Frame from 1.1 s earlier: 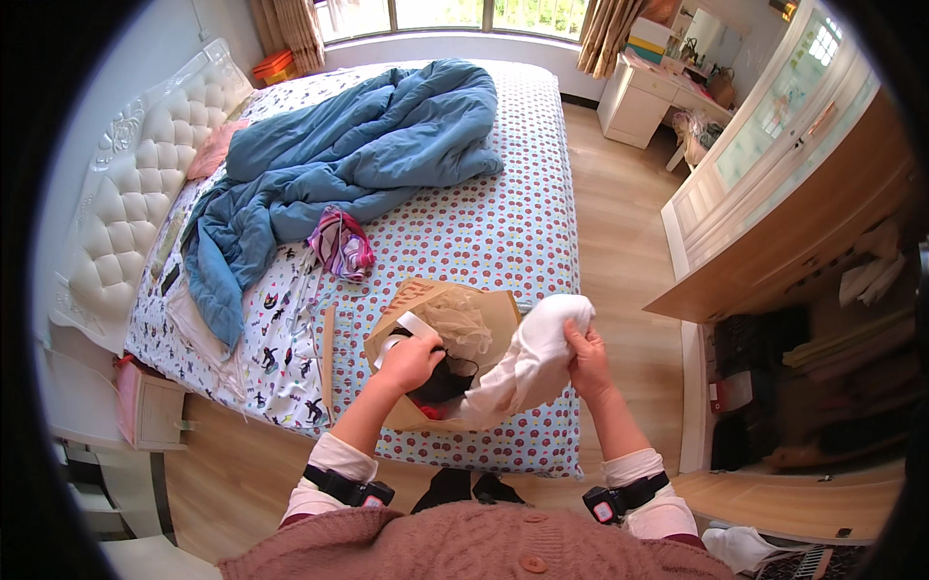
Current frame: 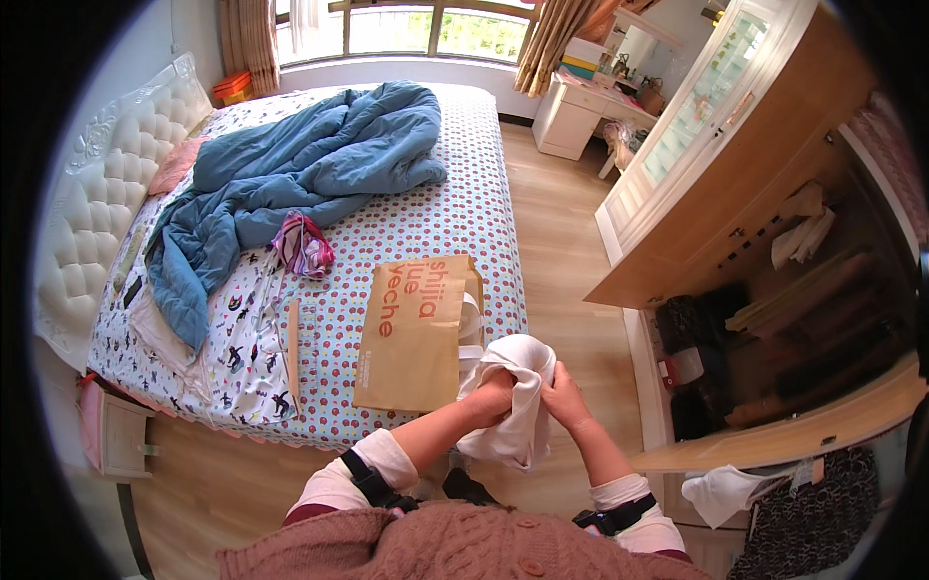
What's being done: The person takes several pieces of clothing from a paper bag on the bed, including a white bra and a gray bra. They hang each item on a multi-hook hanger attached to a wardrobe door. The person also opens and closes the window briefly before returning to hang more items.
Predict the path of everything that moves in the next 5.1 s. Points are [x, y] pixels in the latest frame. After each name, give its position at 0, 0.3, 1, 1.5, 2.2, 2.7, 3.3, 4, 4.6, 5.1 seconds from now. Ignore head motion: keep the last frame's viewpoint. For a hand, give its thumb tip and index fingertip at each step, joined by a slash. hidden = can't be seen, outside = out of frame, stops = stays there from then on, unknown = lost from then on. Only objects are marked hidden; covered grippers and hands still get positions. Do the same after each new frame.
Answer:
white bra: [514, 399] [504, 390] [605, 551] [611, 564] [635, 532] [616, 566] [622, 561] [648, 567] [645, 576] outside
left hand: [537, 384]/[540, 371] [574, 431]/[567, 424] [582, 549]/[580, 540] [622, 568]/[617, 569] [641, 522]/[632, 523] [658, 524]/[654, 531] [654, 532]/[647, 530] [616, 505]/[614, 504] [661, 522]/[664, 515] [635, 524]/[640, 517]
right hand: [534, 371]/[544, 367] [542, 450]/[535, 424] [638, 531]/[628, 520] [652, 551]/[645, 543] [647, 562]/[658, 553] outside [655, 579]/[648, 577] outside outside outside

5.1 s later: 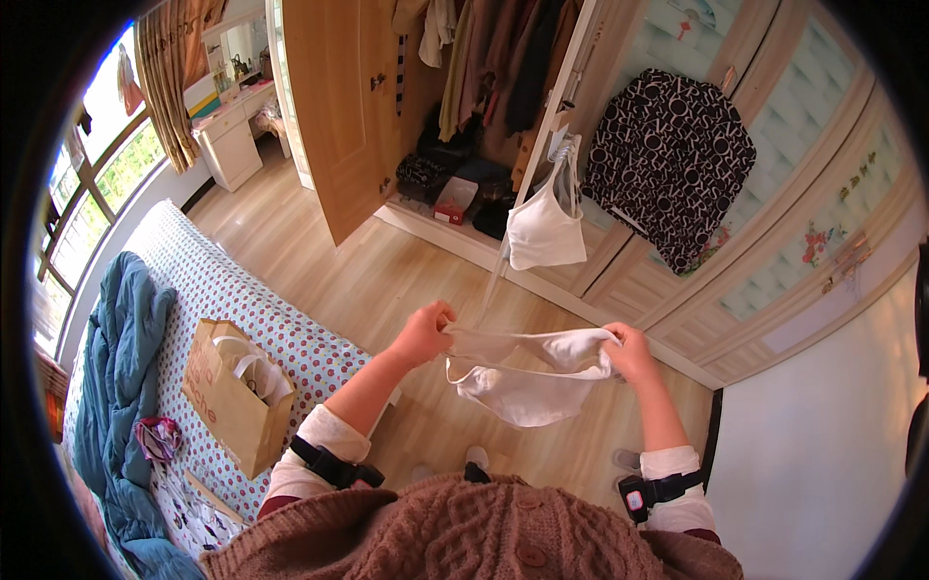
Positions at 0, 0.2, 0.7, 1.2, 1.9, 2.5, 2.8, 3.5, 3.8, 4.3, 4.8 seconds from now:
white bra: [528, 376] [523, 379] [532, 355] [482, 407] [503, 368] [497, 342] [517, 339] [510, 288] [528, 285] [547, 337] [496, 387]
left hand: [453, 336]/[451, 327] [432, 333]/[428, 321] [472, 307]/[466, 295] [534, 348]/[533, 338] [465, 400]/[459, 408] [378, 309]/[386, 311] [393, 304]/[397, 312] [508, 347]/[511, 366] [457, 325]/[471, 318] [449, 349]/[452, 349] [516, 320]/[522, 331]
right hand: [601, 341]/[599, 332] [632, 336]/[634, 324] [605, 328]/[608, 312] [515, 360]/[514, 342] [524, 337]/[515, 316] [650, 310]/[645, 297] [634, 288]/[632, 276] [591, 254]/[589, 240] [647, 238]/[646, 225] [598, 273]/[592, 266] [527, 352]/[523, 342]

